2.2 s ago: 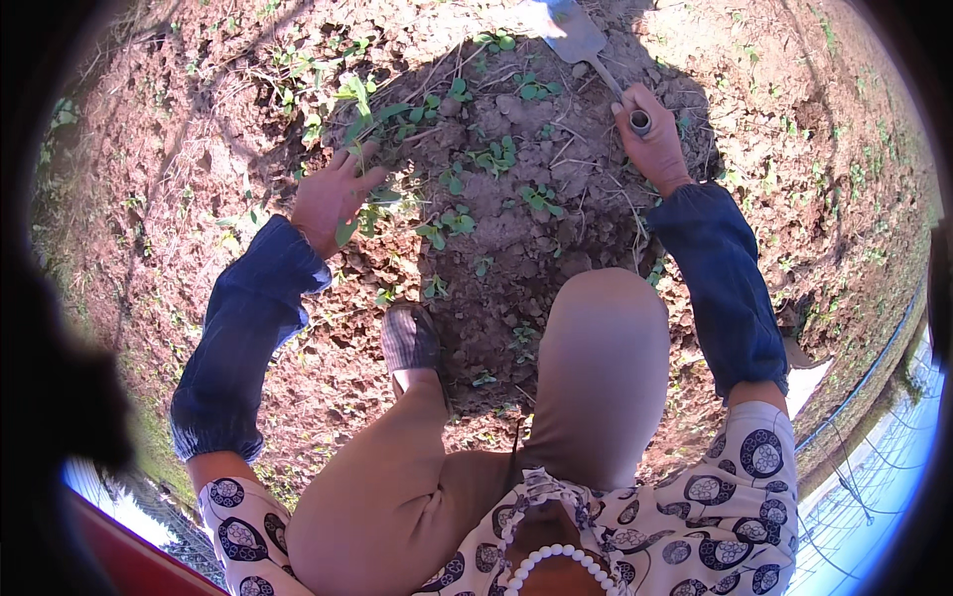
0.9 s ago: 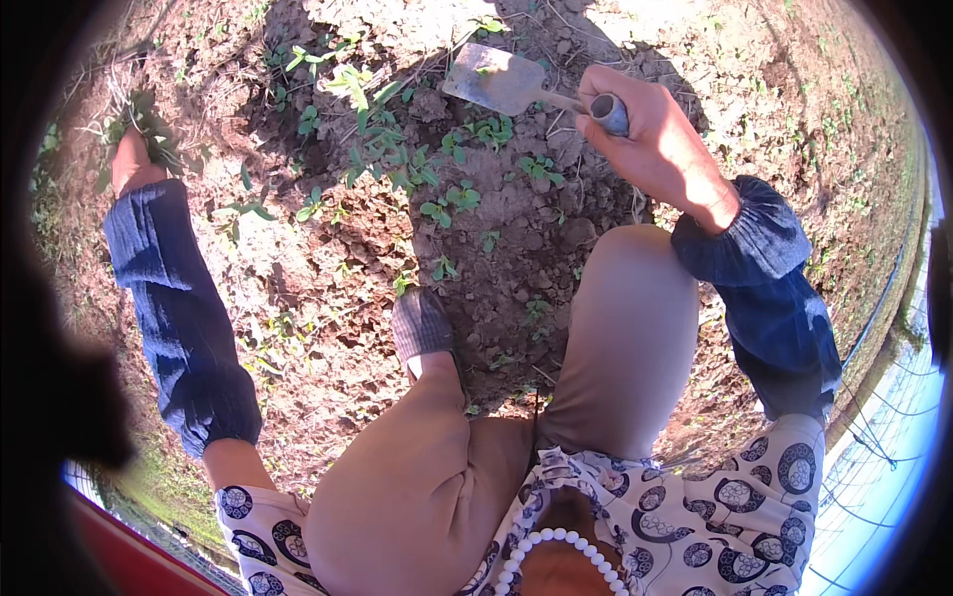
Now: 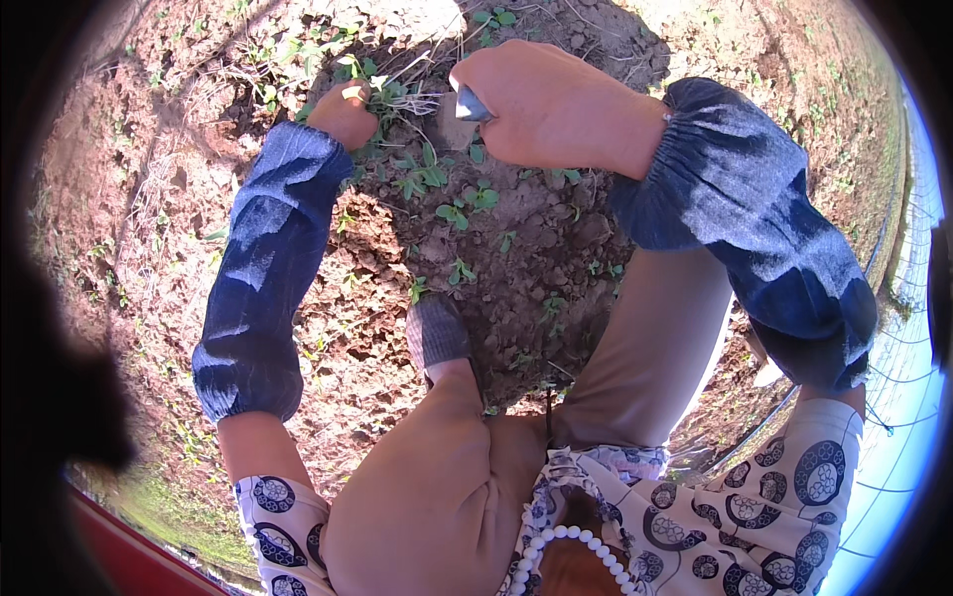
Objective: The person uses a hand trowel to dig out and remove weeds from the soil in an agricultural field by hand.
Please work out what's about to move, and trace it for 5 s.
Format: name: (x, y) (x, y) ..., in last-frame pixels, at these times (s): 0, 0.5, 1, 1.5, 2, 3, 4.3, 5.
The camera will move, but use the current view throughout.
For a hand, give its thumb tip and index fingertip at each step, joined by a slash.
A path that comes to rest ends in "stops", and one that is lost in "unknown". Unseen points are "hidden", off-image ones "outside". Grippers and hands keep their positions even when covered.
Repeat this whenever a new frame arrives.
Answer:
metal hand trowel: (466, 109) (438, 123) (471, 119) (528, 158) (484, 160) (512, 154) (607, 137) (530, 127)
bunch of green weeds with roots: (383, 97) (389, 89) (300, 99) (443, 141) (413, 121) (334, 139) (465, 114) (416, 146)
left hand: (364, 116)/(362, 104) (388, 117)/(369, 96) (293, 117)/(296, 87) (428, 163)/(418, 138) (416, 141)/(406, 121) (346, 158)/(347, 140) (464, 128)/(464, 112) (382, 178)/(375, 154)
right hand: (492, 123)/(484, 106) (441, 139)/(443, 125) (486, 125)/(495, 113) (561, 167)/(551, 151) (522, 170)/(512, 153) (572, 183)/(574, 162) (656, 175)/(672, 171) (568, 141)/(582, 135)

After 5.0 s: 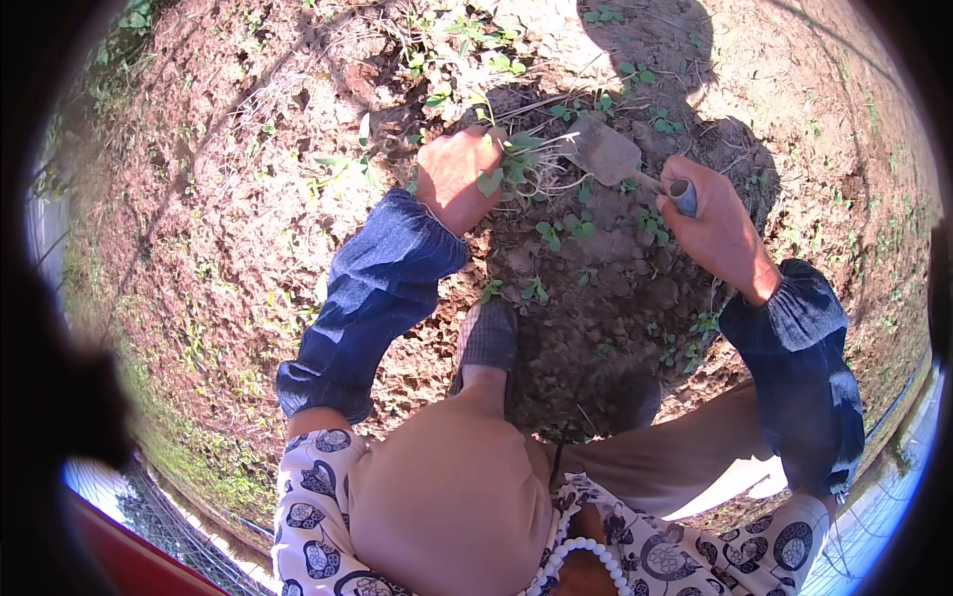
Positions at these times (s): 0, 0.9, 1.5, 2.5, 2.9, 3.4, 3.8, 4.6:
metal hand trowel: (631, 171) (552, 157) (578, 158) (540, 153) (546, 154) (542, 159) (543, 154) (538, 152)
bunch of green weeds with roots: (515, 158) (384, 166) (489, 47) (361, 35) (161, 226) (309, 288) (338, 284) (326, 289)
left hand: (475, 177)/(475, 153) (366, 179)/(366, 163) (464, 53)/(471, 42) (373, 48)/(371, 41) (181, 212)/(176, 199) (303, 295)/(302, 286) (341, 296)/(332, 287) (333, 299)/(323, 283)
right hand: (660, 194)/(674, 191) (599, 190)/(608, 177) (603, 192)/(610, 180) (590, 173)/(602, 169) (587, 162)/(599, 154) (582, 164)/(603, 165) (581, 159)/(606, 160) (576, 156)/(603, 159)

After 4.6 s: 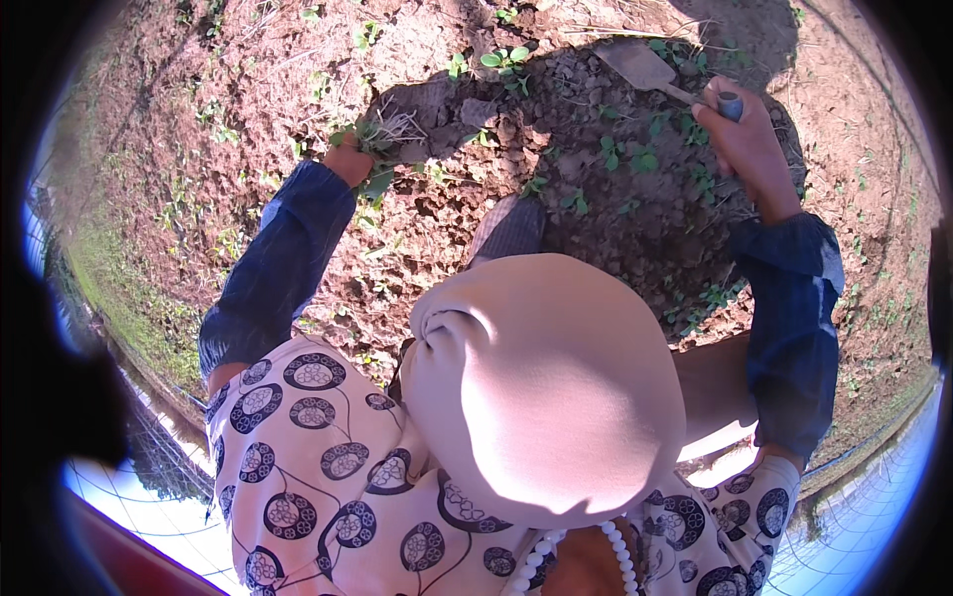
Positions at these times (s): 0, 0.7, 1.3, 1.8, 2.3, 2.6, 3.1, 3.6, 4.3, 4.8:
metal hand trowel: (664, 85) (518, 123) (476, 135) (491, 144) (493, 135) (477, 126) (470, 99) (460, 48) (452, 43) (532, 46)
bunch of green weeds with roots: (372, 142) (318, 208) (444, 168) (431, 165) (376, 154) (364, 84) (367, 94) (413, 45) (397, 31) (370, 68)
left hand: (376, 153)/(370, 135) (340, 208)/(337, 192) (443, 183)/(442, 147) (425, 170)/(429, 145) (377, 150)/(376, 124) (345, 106)/(355, 67) (359, 108)/(357, 90) (396, 55)/(402, 15) (404, 42)/(394, 35) (364, 68)/(349, 59)
right hand: (696, 105)/(719, 119) (575, 162)/(575, 144) (517, 168)/(502, 154) (517, 167)/(501, 148) (538, 173)/(528, 147) (529, 170)/(525, 142) (511, 148)/(504, 110) (496, 99)/(493, 69) (482, 80)/(468, 59) (569, 86)/(577, 72)

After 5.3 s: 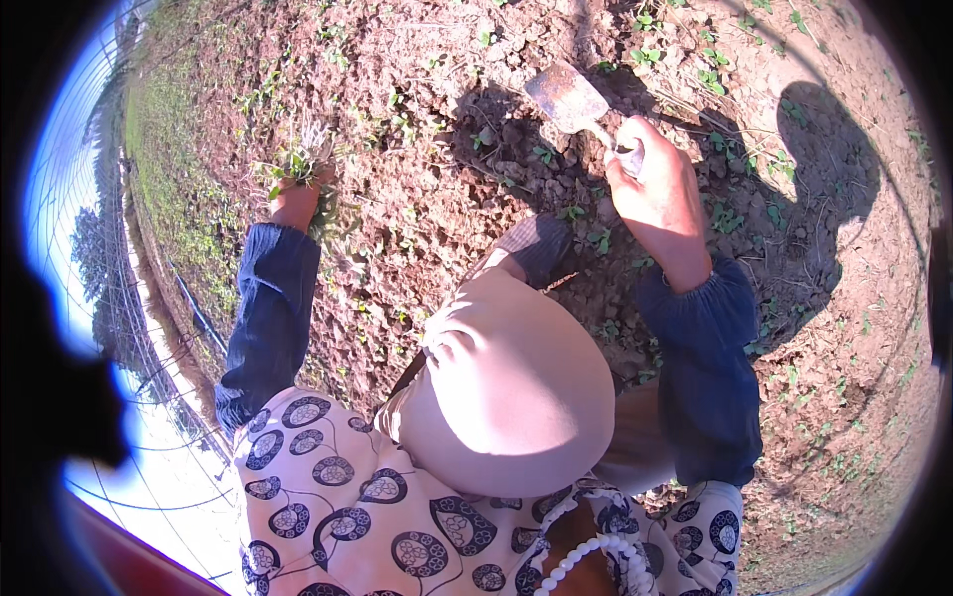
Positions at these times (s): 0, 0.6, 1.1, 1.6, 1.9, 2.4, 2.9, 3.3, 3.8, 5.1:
metal hand trowel: (590, 122) (466, 181) (450, 208) (419, 187) (423, 188) (435, 184) (431, 183) (428, 183) (430, 183) (370, 157)
bunch of green weeds with roots: (304, 171) (274, 302) (414, 128) (394, 135) (395, 162) (416, 124) (386, 143) (398, 203) (401, 145) (381, 149)
left hand: (324, 174)/(304, 172) (299, 315)/(283, 299) (399, 140)/(402, 110) (390, 143)/(392, 127) (384, 153)/(394, 137) (399, 126)/(403, 119) (374, 144)/(385, 126) (386, 187)/(394, 175) (382, 152)/(386, 142) (377, 151)/(377, 144)
right hand: (614, 159)/(625, 147) (492, 198)/(490, 179) (478, 233)/(477, 224) (448, 208)/(445, 199) (453, 210)/(448, 199) (466, 205)/(464, 194) (459, 202)/(461, 195) (455, 202)/(454, 195) (458, 202)/(455, 194) (385, 162)/(380, 152)

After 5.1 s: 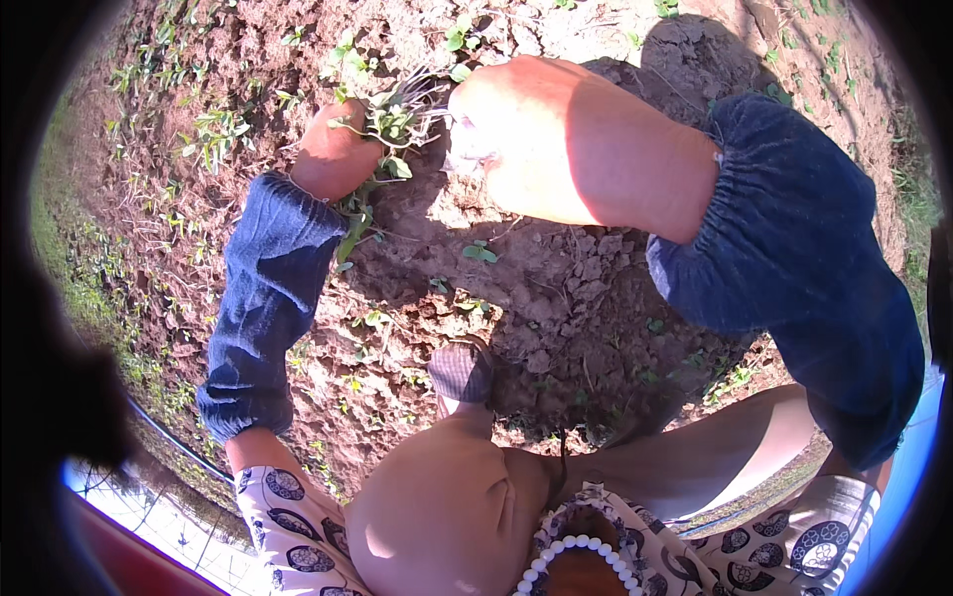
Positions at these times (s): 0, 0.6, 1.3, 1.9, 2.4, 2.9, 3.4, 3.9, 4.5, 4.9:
metal hand trowel: (465, 149) (507, 168) (524, 181) (519, 169) (361, 116) (363, 127) (361, 106) (304, 128) (323, 114) (291, 115)
bunch of green weeds with roots: (390, 127) (405, 175) (414, 129) (345, 184) (308, 106) (303, 118) (232, 137) (279, 122) (260, 119) (258, 107)
left hand: (385, 131)/(380, 119) (400, 197)/(391, 168) (370, 142)/(376, 128) (347, 179)/(353, 144) (300, 117)/(299, 98) (292, 133)/(286, 107) (241, 126)/(246, 122) (255, 134)/(251, 100) (246, 128)/(253, 104) (249, 116)/(246, 109)
right hand: (510, 168)/(496, 142) (524, 194)/(528, 180) (578, 225)/(565, 197) (587, 207)/(586, 188) (391, 135)/(388, 115) (388, 146)/(385, 135) (379, 139)/(378, 126) (331, 143)/(335, 128) (334, 132)/(335, 121) (303, 138)/(310, 127)

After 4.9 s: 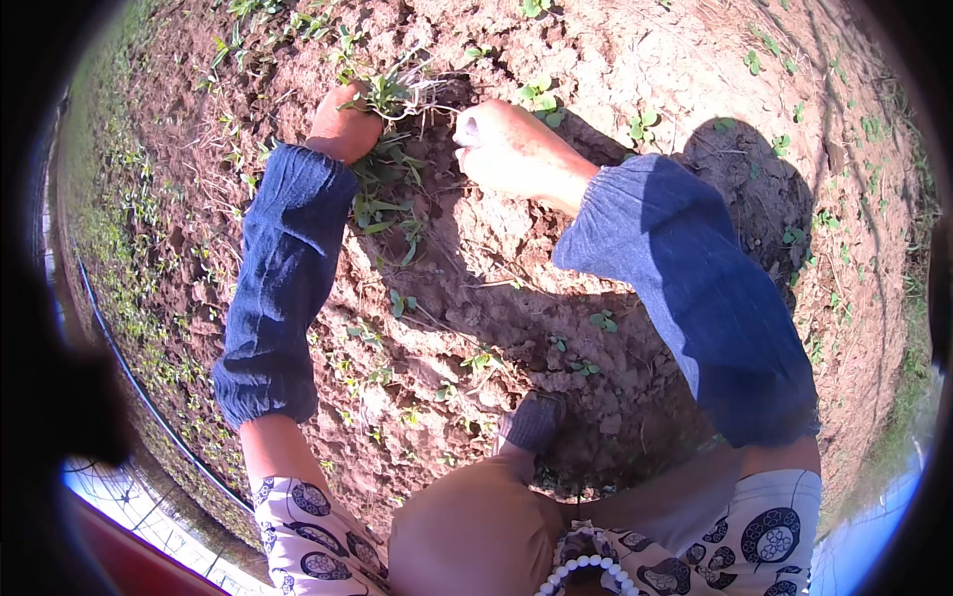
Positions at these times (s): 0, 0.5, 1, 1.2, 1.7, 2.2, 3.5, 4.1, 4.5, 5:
metal hand trowel: (465, 134) (467, 197) (446, 164) (441, 159) (540, 176) (488, 169) (501, 164) (453, 134) (456, 120) (499, 152)
bunch of green weeds with roots: (387, 107) (378, 108) (404, 113) (372, 111) (419, 123) (433, 99) (343, 54) (294, 134) (407, 63) (276, 134)
left hand: (376, 112)/(372, 104) (380, 108)/(372, 106) (389, 120)/(394, 110) (360, 126)/(368, 105) (397, 128)/(397, 86) (412, 122)/(426, 93) (341, 58)/(344, 54) (305, 126)/(297, 128) (388, 76)/(398, 47) (282, 119)/(281, 107)
right hand: (469, 162)/(483, 155) (469, 218)/(474, 197) (448, 178)/(450, 160) (445, 184)/(449, 168) (551, 228)/(551, 199) (495, 185)/(495, 163) (518, 192)/(515, 175) (478, 155)/(477, 141) (461, 134)/(460, 121) (520, 168)/(509, 149)

